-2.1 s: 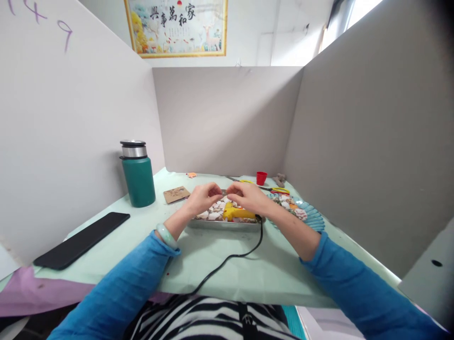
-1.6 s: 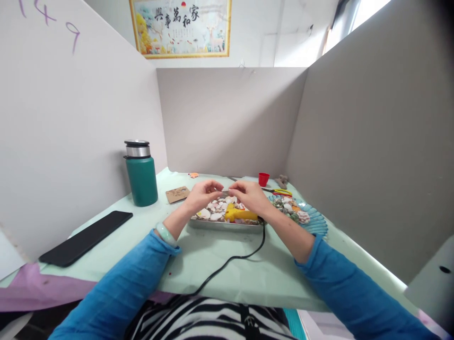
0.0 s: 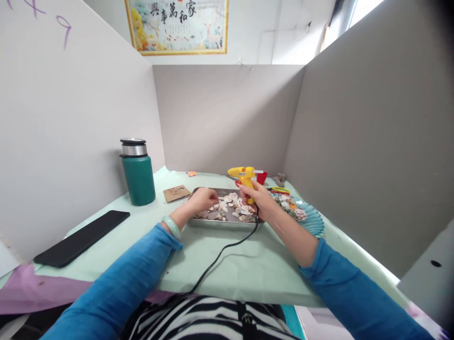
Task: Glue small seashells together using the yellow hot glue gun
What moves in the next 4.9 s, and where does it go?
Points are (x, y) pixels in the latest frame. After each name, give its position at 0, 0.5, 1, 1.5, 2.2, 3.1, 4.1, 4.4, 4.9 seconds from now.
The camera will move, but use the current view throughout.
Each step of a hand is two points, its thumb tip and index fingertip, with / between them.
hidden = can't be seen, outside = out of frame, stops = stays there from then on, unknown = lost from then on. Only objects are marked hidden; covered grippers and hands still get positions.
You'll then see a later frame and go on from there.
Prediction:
small white seashell: hidden (224, 195) (228, 194) (226, 193) (225, 192) (212, 179) stops
left hand: (219, 203)/(218, 205) (226, 197)/(224, 196) (230, 195)/(226, 196) (228, 191)/(225, 194) (227, 191)/(224, 192) (213, 179)/(210, 179) stops
right hand: (240, 186)/(243, 188) (234, 192)/(234, 187) (232, 194)/(233, 189) (234, 194)/(236, 195) (236, 191)/(237, 189) (235, 192)/(239, 202) stops

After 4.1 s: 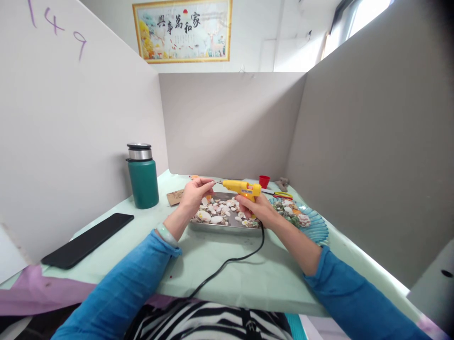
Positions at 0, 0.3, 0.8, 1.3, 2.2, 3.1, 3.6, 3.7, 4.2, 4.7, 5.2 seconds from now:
yellow hot glue gun: (245, 188) (245, 188) (244, 188) (245, 187) (243, 188) (235, 200) stops
right hand: (238, 197)/(241, 205) (238, 196)/(243, 207) (237, 196)/(241, 206) (238, 196)/(242, 204) (236, 197)/(240, 205) (237, 208)/(234, 201) stops

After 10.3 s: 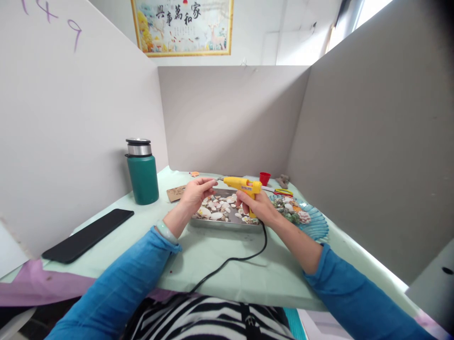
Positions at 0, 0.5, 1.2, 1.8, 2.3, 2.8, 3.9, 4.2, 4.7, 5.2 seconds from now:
yellow hot glue gun: (245, 186) (245, 186) (245, 186) (243, 186) (242, 187) (241, 190) (236, 195) (236, 195) (236, 196) (238, 205)
right hand: (237, 192)/(238, 205) (237, 192)/(239, 205) (236, 193)/(239, 205) (236, 193)/(238, 203) (234, 194)/(238, 205) (236, 197)/(237, 198) (237, 202)/(237, 196) (238, 202)/(237, 197) (238, 202)/(236, 196) (237, 215)/(243, 208)

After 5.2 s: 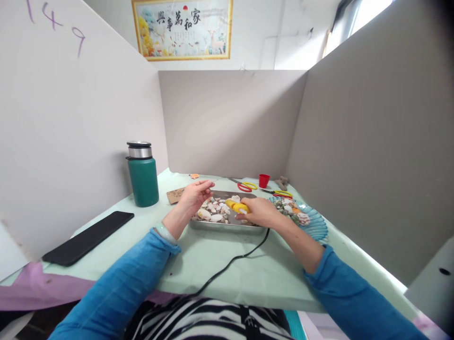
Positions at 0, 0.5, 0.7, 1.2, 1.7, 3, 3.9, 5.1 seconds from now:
yellow hot glue gun: (238, 207) (242, 217) stops
small brown seashell: hidden hidden hidden hidden hidden (224, 174) (219, 180) (214, 180)
right hand: (237, 217)/(243, 210) (243, 204)/(246, 207) (236, 197)/(234, 199) (225, 198)/(221, 198) (215, 208)/(217, 204) (224, 176)/(225, 175) (222, 180)/(222, 181) (228, 197)/(225, 198)

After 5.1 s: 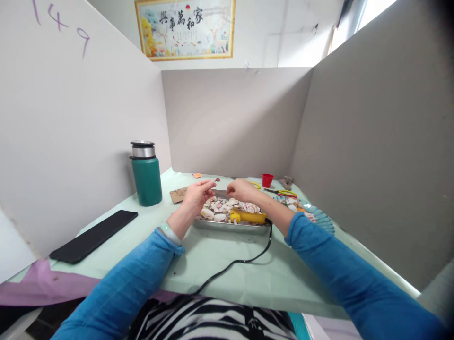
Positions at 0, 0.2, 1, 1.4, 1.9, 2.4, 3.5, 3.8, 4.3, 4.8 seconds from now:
right hand: (231, 196)/(228, 198) (226, 208)/(224, 207) (226, 210)/(223, 208) (222, 215)/(222, 211) (226, 220)/(224, 214) (224, 197)/(220, 198) (226, 183)/(225, 184) (226, 178)/(226, 178) (223, 181)/(222, 181) (224, 181)/(223, 181)

